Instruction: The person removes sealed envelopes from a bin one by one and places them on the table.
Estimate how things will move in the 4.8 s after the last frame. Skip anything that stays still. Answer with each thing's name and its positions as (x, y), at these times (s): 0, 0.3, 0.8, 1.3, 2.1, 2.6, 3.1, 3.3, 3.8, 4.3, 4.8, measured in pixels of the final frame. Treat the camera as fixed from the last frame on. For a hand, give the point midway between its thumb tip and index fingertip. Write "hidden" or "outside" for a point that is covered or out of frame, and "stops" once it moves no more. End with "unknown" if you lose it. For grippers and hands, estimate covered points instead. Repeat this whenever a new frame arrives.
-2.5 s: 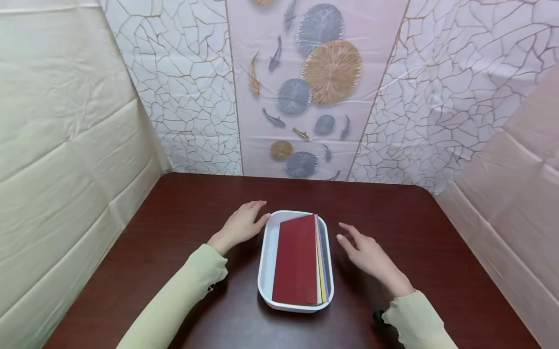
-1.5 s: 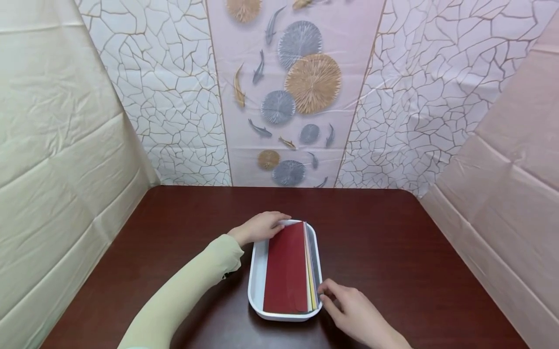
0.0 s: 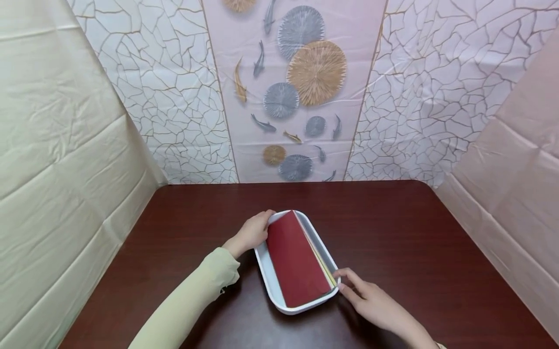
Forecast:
white plastic bin: (296, 262) (299, 258) (295, 259) (290, 256) (288, 250) (288, 247) (288, 246) stops
dark red envelope: (296, 260) (298, 255) (295, 254) (289, 253) (287, 246) (287, 242) stops
left hand: (278, 218) (274, 219) (261, 229) (251, 240) (247, 245) (247, 241) stops
right hand: (339, 280) (342, 262) (337, 248) (331, 237) (325, 222) (328, 219) (328, 217) (331, 215) (322, 220) (316, 222) (313, 222)

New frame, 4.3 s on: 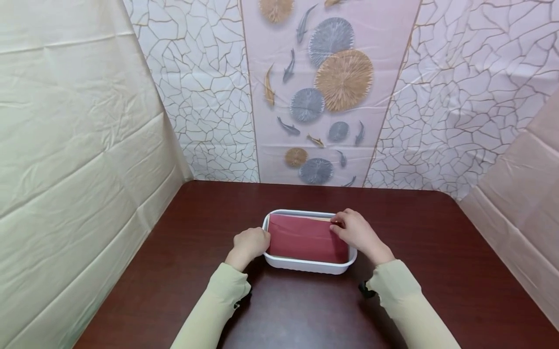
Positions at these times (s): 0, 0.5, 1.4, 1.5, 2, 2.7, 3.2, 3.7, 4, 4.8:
right hand: (336, 224) (333, 223) (326, 224) (323, 224) (318, 224) (336, 226) (337, 228) (339, 231) (337, 236) (337, 222)

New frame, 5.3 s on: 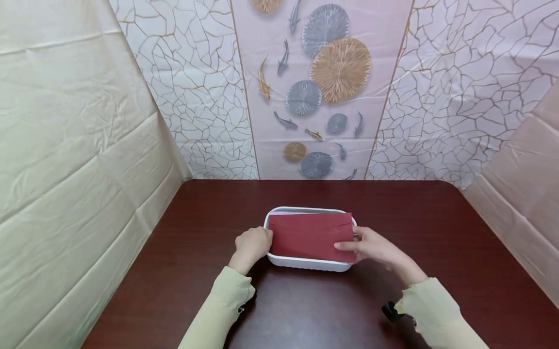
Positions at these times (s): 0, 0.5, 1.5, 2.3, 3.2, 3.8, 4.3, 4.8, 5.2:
dark red envelope: (312, 237) (310, 235) (313, 236) (319, 229) (323, 201) (321, 187) (319, 188) (324, 197) (320, 201)
right hand: (340, 239) (340, 233) (346, 233) (354, 227) (359, 200) (354, 186) (350, 186) (353, 196) (353, 203)

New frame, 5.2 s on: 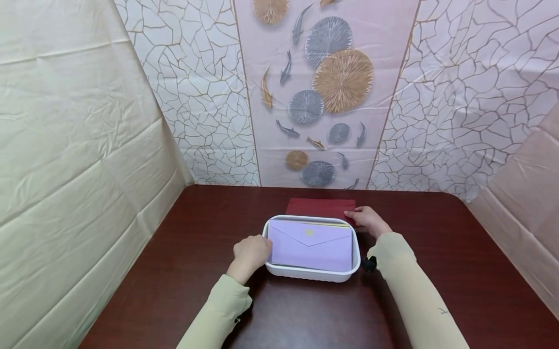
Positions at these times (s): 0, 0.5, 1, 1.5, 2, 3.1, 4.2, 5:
right hand: (355, 212) (353, 211) (359, 211) (348, 208) (334, 214) (320, 223) (309, 223) (328, 231)

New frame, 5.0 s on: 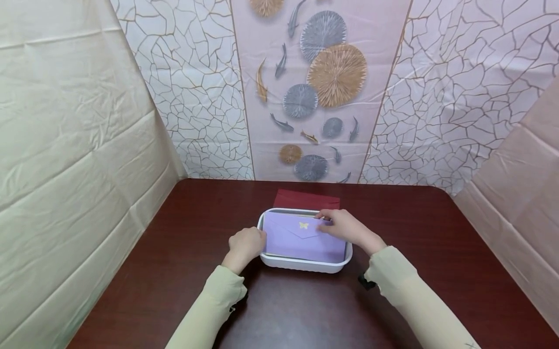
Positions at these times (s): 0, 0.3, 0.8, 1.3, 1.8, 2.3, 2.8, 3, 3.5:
lavender envelope with gold butterfly: (304, 238) (304, 236) (304, 237) (304, 237) (305, 237) (303, 237) (303, 237) (305, 237) (319, 235)
right hand: (321, 223) (327, 225) (341, 229) (339, 227) (338, 230) (328, 229) (323, 240) (328, 241) (348, 233)

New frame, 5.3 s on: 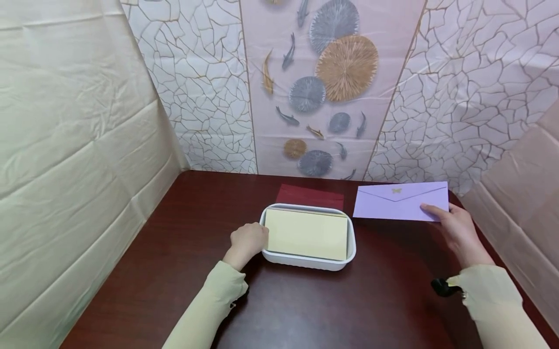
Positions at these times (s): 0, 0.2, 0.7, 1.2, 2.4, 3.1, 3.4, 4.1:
lavender envelope with gold butterfly: (401, 202) (399, 202) (396, 204) (395, 212) (397, 217) stops
right hand: (427, 204) (421, 204) (429, 197) (430, 210) (440, 226) (439, 210) (399, 193) (334, 211)

